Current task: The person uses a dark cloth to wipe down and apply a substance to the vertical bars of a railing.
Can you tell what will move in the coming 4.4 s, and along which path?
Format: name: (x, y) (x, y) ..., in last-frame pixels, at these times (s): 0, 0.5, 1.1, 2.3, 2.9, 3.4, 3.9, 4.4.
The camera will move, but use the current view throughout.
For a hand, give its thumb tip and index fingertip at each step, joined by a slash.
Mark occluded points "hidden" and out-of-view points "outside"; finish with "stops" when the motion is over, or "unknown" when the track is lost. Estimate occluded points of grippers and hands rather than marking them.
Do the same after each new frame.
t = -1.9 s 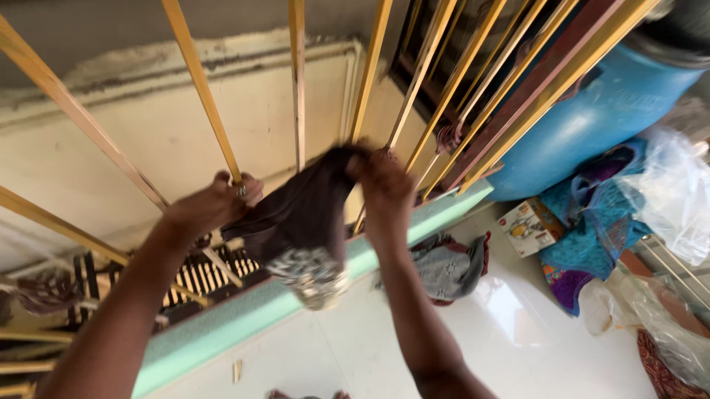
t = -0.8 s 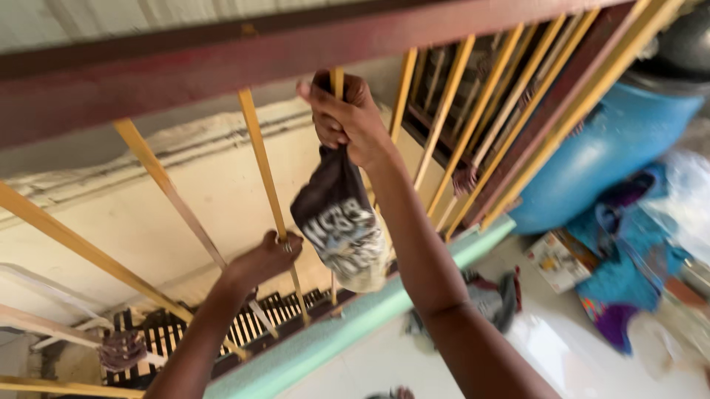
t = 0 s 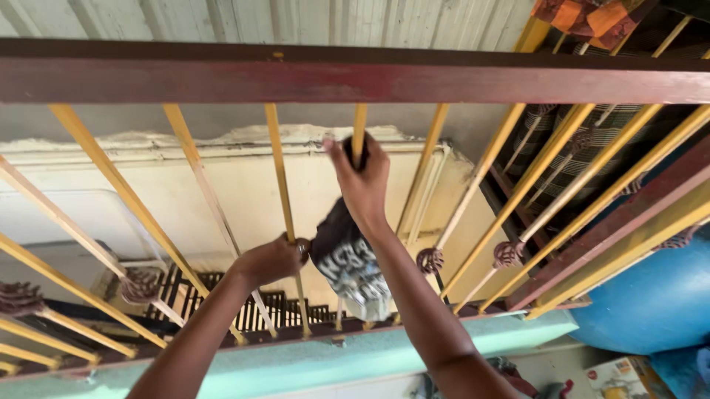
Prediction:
dark cloth with white print: (348, 255) (327, 256) (304, 226) (306, 245) (312, 239) (313, 236) (313, 230) (313, 229)
left hand: (290, 249)/(289, 247) (313, 126)/(304, 117) (308, 121)/(292, 133) (301, 135)/(291, 147) (299, 138)/(290, 150) (299, 132)/(289, 131) (279, 139)/(281, 145) (286, 145)/(281, 151)
right hand: (324, 138)/(342, 155) (323, 148)/(339, 140) (353, 128)/(346, 122) (334, 169)/(333, 167) (344, 159)/(338, 154) (351, 154)/(346, 143) (352, 140)/(343, 126) (347, 139)/(341, 131)

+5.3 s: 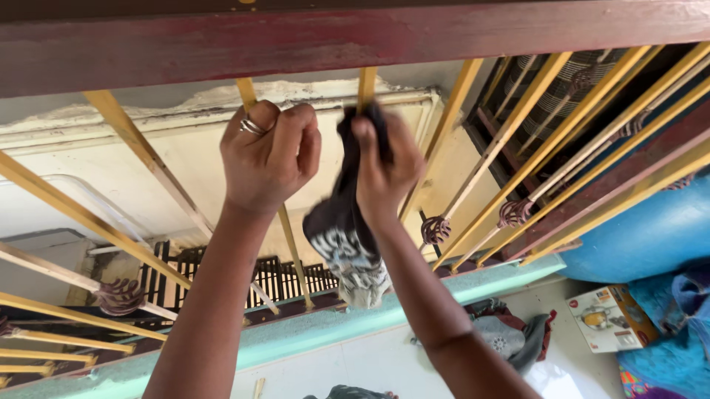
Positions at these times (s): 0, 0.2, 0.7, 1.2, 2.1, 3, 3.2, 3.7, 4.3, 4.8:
dark cloth with white print: (344, 222) (342, 211) (358, 222) (351, 228) (338, 246) (315, 284) (313, 286) (323, 295) (315, 290) (328, 258)
left hand: (300, 110)/(304, 121) (292, 111)/(305, 119) (295, 110)/(300, 120) (291, 109)/(296, 119) (324, 115)/(341, 106) (314, 188)/(313, 183) (309, 188)/(309, 179) (315, 178)/(316, 165) (318, 174)/(318, 160) (326, 196)/(313, 185)
right hand: (362, 121)/(365, 112) (374, 97)/(353, 99) (367, 99)/(366, 136) (356, 131)/(358, 161) (367, 146)/(349, 165) (331, 231)/(327, 227) (339, 241)/(332, 236) (345, 224)/(340, 239) (372, 240)/(353, 238) (321, 244)/(344, 228)

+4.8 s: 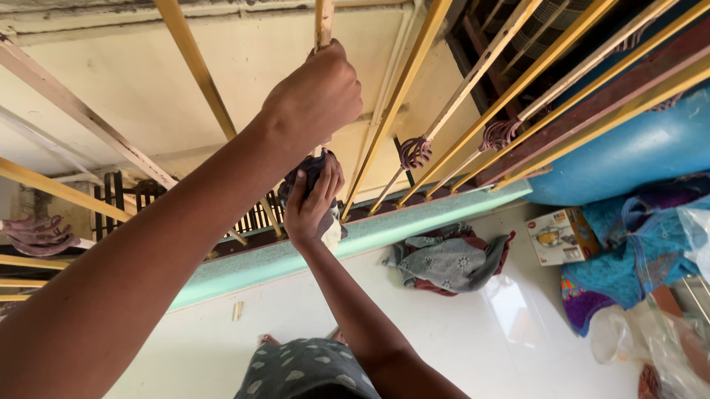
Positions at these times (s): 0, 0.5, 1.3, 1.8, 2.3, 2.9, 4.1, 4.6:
dark cloth with white print: (311, 188) (303, 207) (320, 213) (290, 218) (299, 202) (317, 220) (300, 217) (314, 219)
left hand: (309, 113)/(294, 97) (315, 129)/(299, 82) (319, 120)/(302, 83) (310, 128)/(293, 76) (310, 124)/(298, 72) (310, 129)/(294, 81) (305, 130)/(288, 81) (304, 120)/(291, 75)
right hand: (303, 172)/(328, 155) (325, 165)/(335, 153) (318, 149)/(308, 168) (318, 173)/(323, 158) (333, 160)/(318, 175) (318, 145)/(307, 152) (292, 164)/(315, 150) (295, 190)/(302, 160)

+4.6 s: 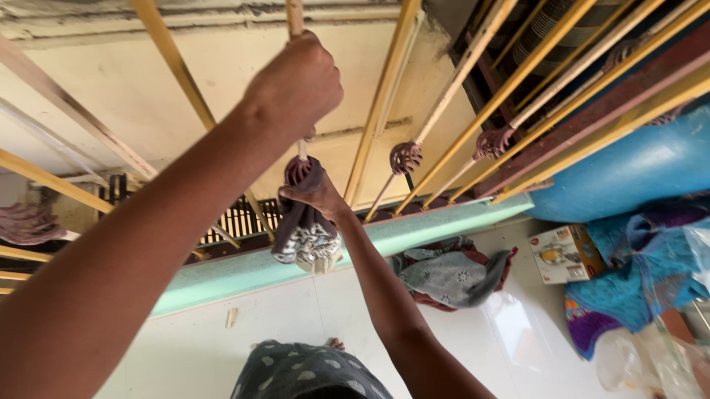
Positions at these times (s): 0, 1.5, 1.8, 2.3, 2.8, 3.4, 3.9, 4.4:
dark cloth with white print: (304, 224) (290, 213) (299, 222) (308, 235) (302, 239) (309, 245) (314, 245) (315, 254)
left hand: (288, 120)/(273, 73) (293, 129)/(277, 76) (288, 121)/(274, 79) (294, 119)/(276, 74) (312, 85)/(307, 72) (321, 168)/(312, 161) (317, 169)/(311, 169) (306, 164)/(314, 173)
right hand: (284, 193)/(294, 163) (326, 163)/(305, 169) (322, 156)/(307, 149) (313, 186)/(294, 201) (331, 192)/(320, 190) (324, 196)/(323, 185) (328, 199)/(320, 194) (323, 207)/(315, 206)

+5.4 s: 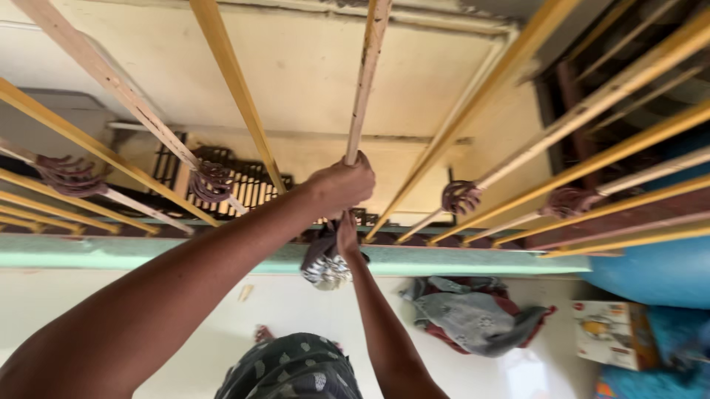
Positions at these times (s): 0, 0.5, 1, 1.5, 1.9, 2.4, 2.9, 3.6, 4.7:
dark cloth with white print: (325, 257) (329, 259) (323, 259) (327, 270) (413, 236) (368, 100) (394, 98) (437, 172) (410, 141)
left hand: (339, 187)/(330, 177) (342, 184)/(335, 191) (328, 198)/(332, 189) (323, 194)/(317, 193) (344, 185)/(333, 182) (334, 208)/(326, 189) (338, 208)/(345, 183) (331, 213)/(341, 169) (325, 218)/(374, 193)
right hand: (344, 208)/(342, 197) (344, 213)/(342, 208) (350, 212)/(346, 203) (371, 237)/(368, 234) outside outside outside outside outside

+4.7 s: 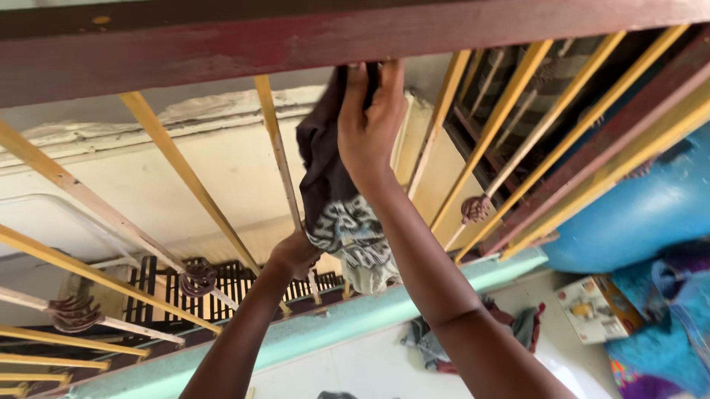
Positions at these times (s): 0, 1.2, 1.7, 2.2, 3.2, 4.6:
dark cloth with white print: (336, 194) (339, 187) (360, 189) (360, 187) (343, 206) (330, 258)
left hand: (303, 268)/(335, 236) (304, 257)/(323, 237) (305, 261)/(316, 241) (307, 259)/(309, 244) (293, 263)/(300, 245) (291, 262)/(288, 241)
right hand: (362, 61)/(378, 30) (376, 78)/(389, 43) (384, 74)/(374, 85) (383, 79)/(378, 99) (368, 114)/(345, 120) (347, 207)/(336, 208)

